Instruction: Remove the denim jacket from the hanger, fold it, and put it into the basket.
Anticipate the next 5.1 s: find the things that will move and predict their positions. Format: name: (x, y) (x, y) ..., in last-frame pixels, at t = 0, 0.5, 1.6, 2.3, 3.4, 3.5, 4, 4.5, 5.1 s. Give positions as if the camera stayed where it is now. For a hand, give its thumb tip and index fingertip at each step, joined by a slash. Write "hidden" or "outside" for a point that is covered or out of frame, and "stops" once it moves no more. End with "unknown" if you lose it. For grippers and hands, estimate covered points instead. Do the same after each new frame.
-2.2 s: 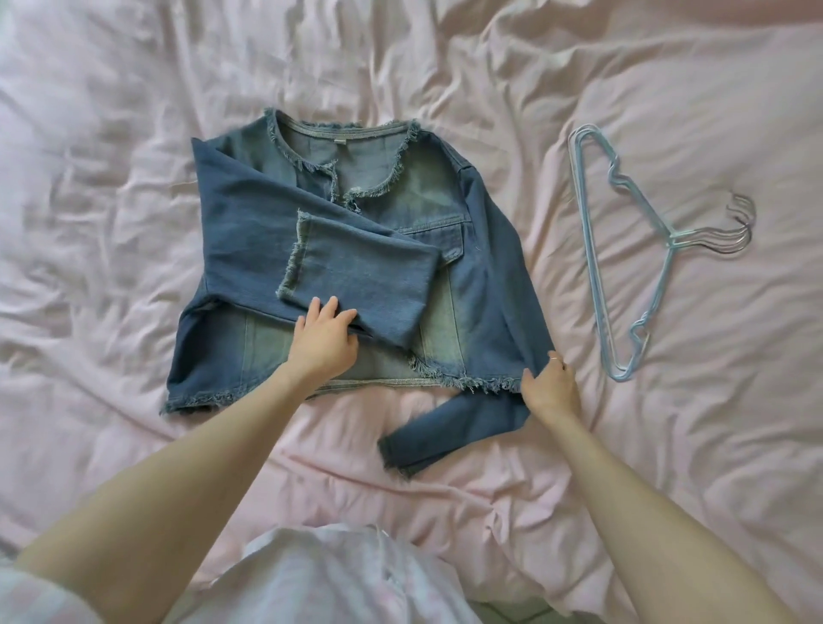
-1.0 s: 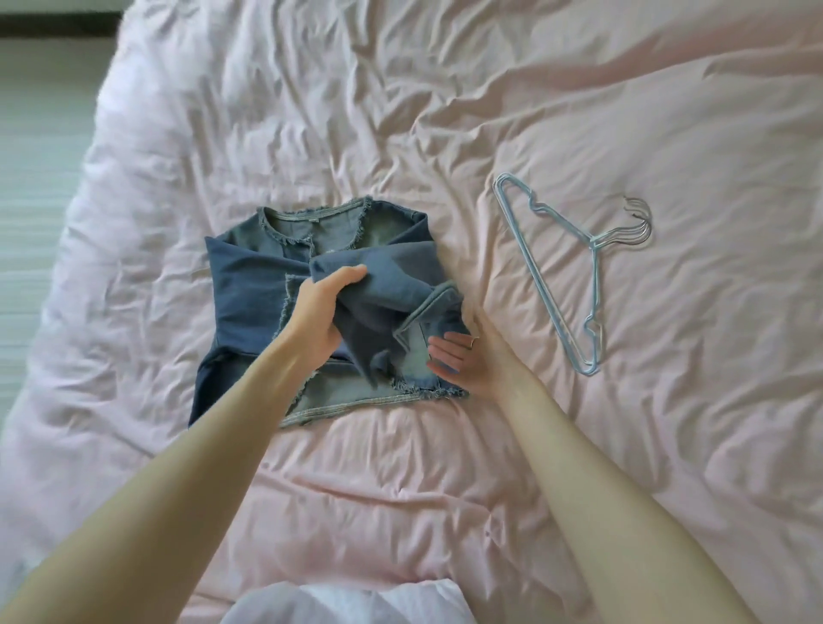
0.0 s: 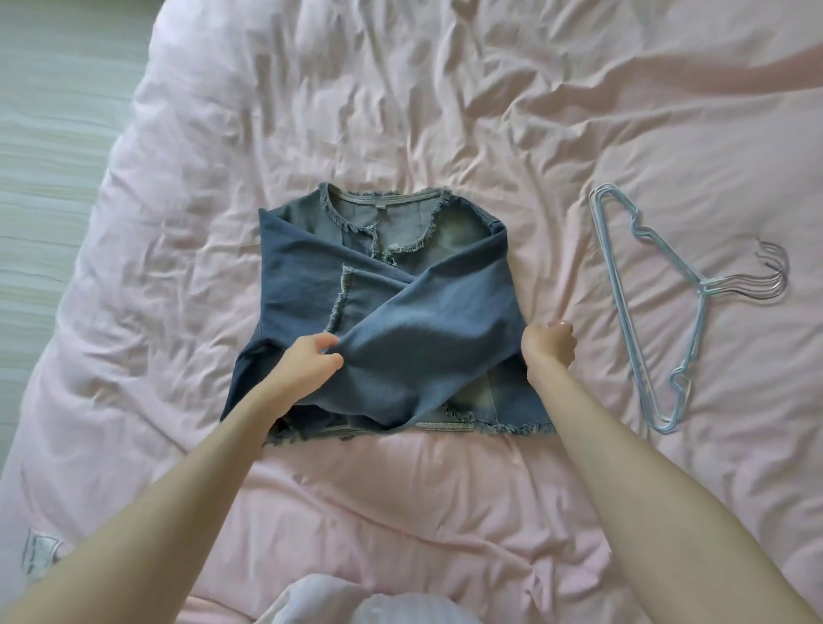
blue denim jacket: (386, 319) (389, 314) (387, 311) (381, 327) (385, 309) (386, 310) (390, 310) (456, 307) (463, 308)
left hand: (336, 359)/(352, 355) (324, 347)/(339, 346) (305, 376)/(308, 366) (243, 427)/(238, 434) (298, 311)/(265, 289) (285, 303)/(241, 293) (303, 310)/(308, 292) (495, 297)/(480, 287) (441, 324)/(405, 296)
right hand: (537, 333)/(547, 329) (498, 240)/(488, 232) (439, 342)/(455, 310) (334, 418)/(342, 403) (407, 324)/(402, 316) (386, 328)/(389, 315) (407, 295)/(399, 310) (558, 309)/(512, 319) (539, 364)/(547, 382)

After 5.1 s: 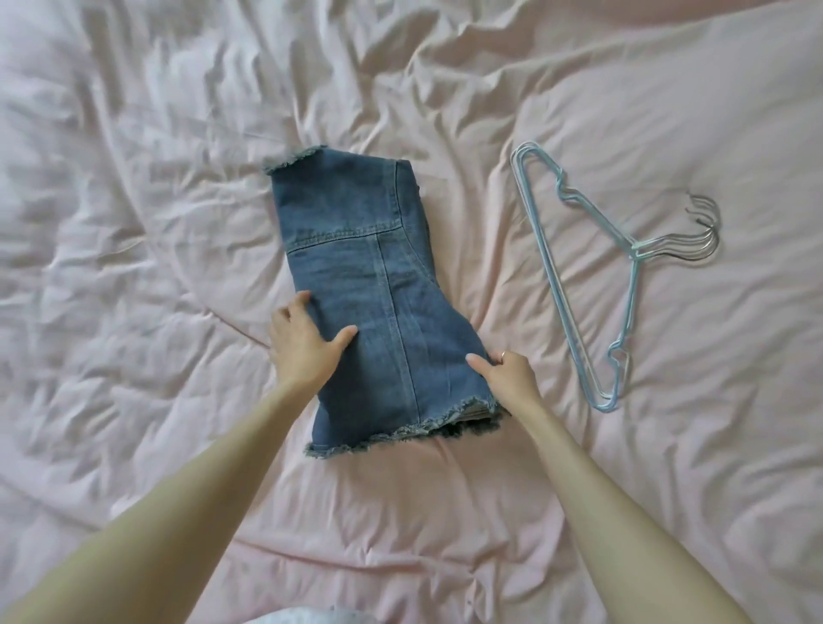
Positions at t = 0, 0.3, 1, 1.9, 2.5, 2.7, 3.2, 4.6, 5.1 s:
blue denim jacket: (375, 302) (371, 301) (350, 442) (339, 358) (355, 345) (350, 357) (332, 511) outside outside
left hand: (350, 325)/(307, 296) (349, 335)/(335, 346) (321, 485)/(309, 516) (285, 359)/(285, 368) (288, 326)/(287, 331) (283, 341)/(288, 344) (250, 516)/(258, 496) outside outside
right hand: (466, 356)/(477, 374) (445, 347)/(464, 359) (427, 514)/(454, 499) (399, 328)/(395, 327) (392, 341)/(408, 339) (381, 334)/(406, 339) (373, 490)/(371, 498) outside outside

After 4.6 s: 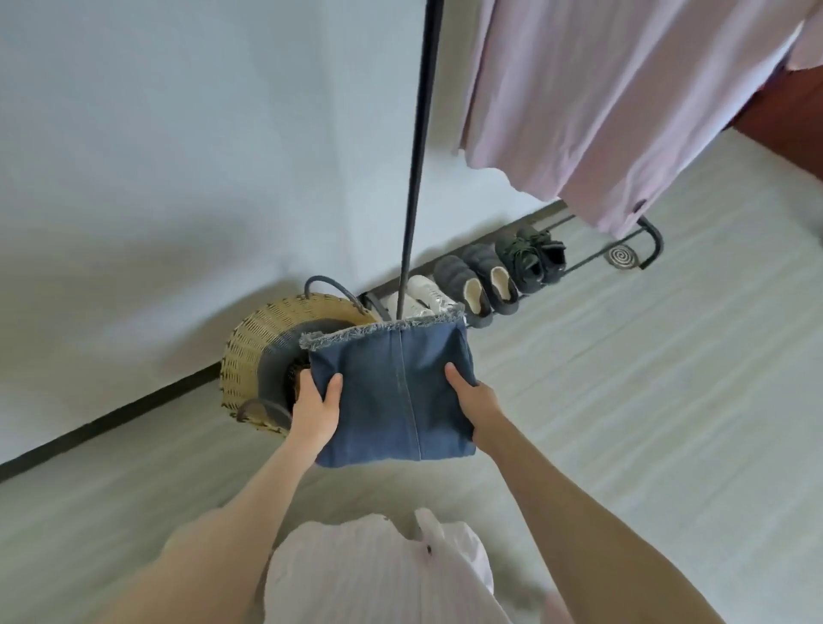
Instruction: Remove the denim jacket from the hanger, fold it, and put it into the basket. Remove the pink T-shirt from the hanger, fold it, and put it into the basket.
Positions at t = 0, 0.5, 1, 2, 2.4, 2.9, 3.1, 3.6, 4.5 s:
blue denim jacket: (391, 390) (309, 347) (341, 387) (338, 373) (338, 373) hidden hidden hidden hidden
pink printed T-shirt: (617, 90) (617, 90) (617, 90) (617, 90) (617, 90) (617, 90) (617, 90) outside outside
left hand: (336, 372)/(321, 369) (273, 335)/(267, 331) (312, 376)/(298, 374) (311, 312)/(314, 320) (370, 239)/(375, 250) outside outside unknown
right hand: (445, 363)/(447, 380) (340, 322)/(350, 331) (360, 366)/(373, 371) (349, 305)/(354, 319) (407, 265)/(415, 282) (685, 19)/(673, 44) outside outside unknown

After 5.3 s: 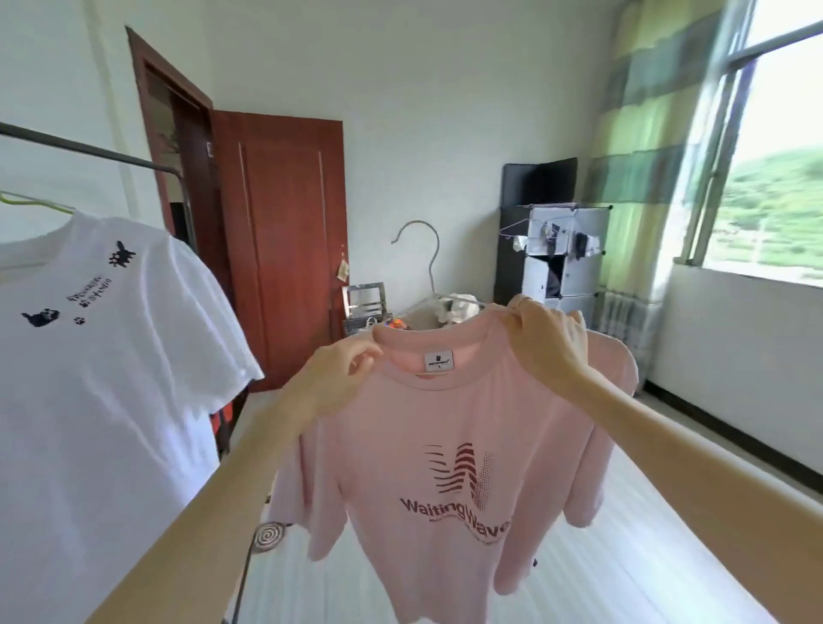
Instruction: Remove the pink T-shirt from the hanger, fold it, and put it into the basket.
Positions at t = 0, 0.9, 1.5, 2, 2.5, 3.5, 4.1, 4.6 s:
left hand: (369, 359)/(384, 357) outside unknown

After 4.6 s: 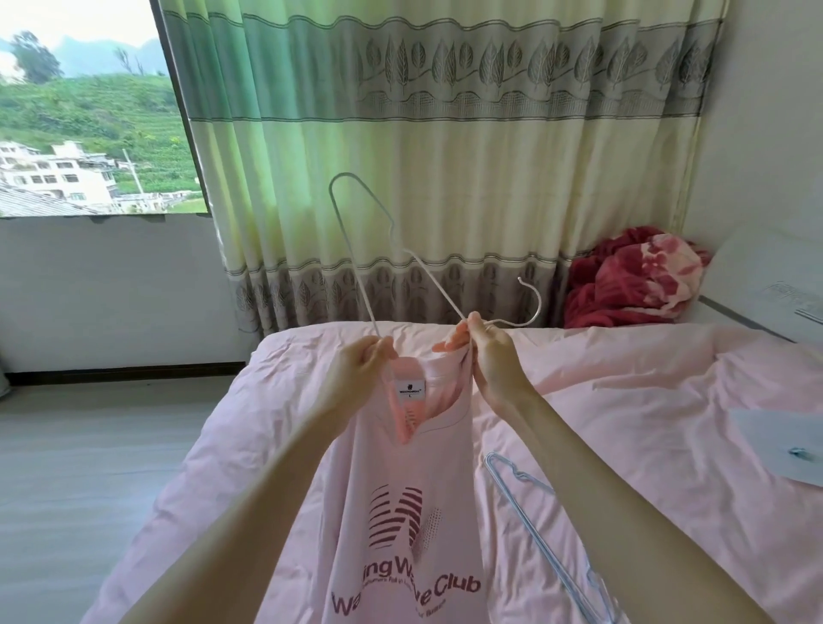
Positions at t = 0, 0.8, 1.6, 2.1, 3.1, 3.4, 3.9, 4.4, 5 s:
pink printed T-shirt: (401, 521) (415, 554) (460, 540) (456, 546) (394, 517) (389, 536) (388, 520) (405, 444) (396, 479)
white wire hanger: (424, 306) (503, 404) (556, 528) (567, 527) stops
left hand: (388, 335)/(397, 354) (416, 420)/(434, 411) (479, 457)/(473, 470) (454, 453)/(470, 446) (282, 366)/(275, 369) (287, 391)/(286, 392) (278, 377)/(251, 396) (258, 312)/(256, 326) (313, 400)/(270, 399)
right hand: (467, 312)/(451, 335) (528, 392)/(520, 404) (582, 515)/(578, 522) (491, 490)/(498, 479) (449, 352)/(469, 366) (459, 381)/(471, 394) (446, 332)/(484, 348) (446, 248)/(488, 260) (491, 328)/(493, 346)

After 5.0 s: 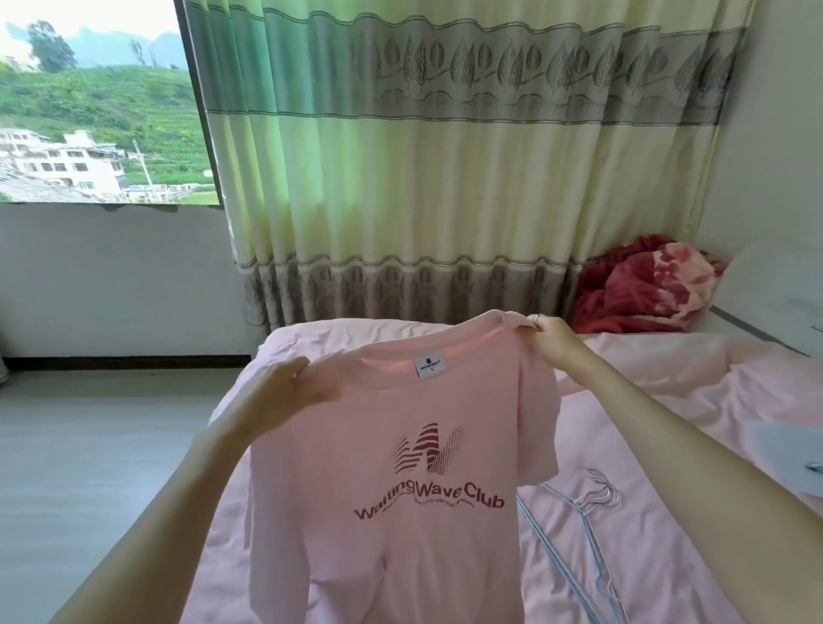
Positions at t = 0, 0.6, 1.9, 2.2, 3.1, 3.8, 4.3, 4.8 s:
pink printed T-shirt: (418, 476) (408, 561) outside outside (427, 587) (426, 609) outside outside
left hand: (335, 393)/(293, 390) (272, 465)/(295, 457) (228, 557)/(235, 534) (287, 502)/(295, 493) (347, 479)/(342, 478) (345, 500)/(335, 511) (297, 597)/(285, 619) (208, 584)/(208, 594)
right hand: (516, 327)/(517, 345) (537, 456)/(547, 466) (679, 517)/(739, 574) (558, 488)/(575, 508) (470, 469)/(476, 472) (458, 496)/(470, 485) outside/(371, 595) (362, 622)/(369, 586)

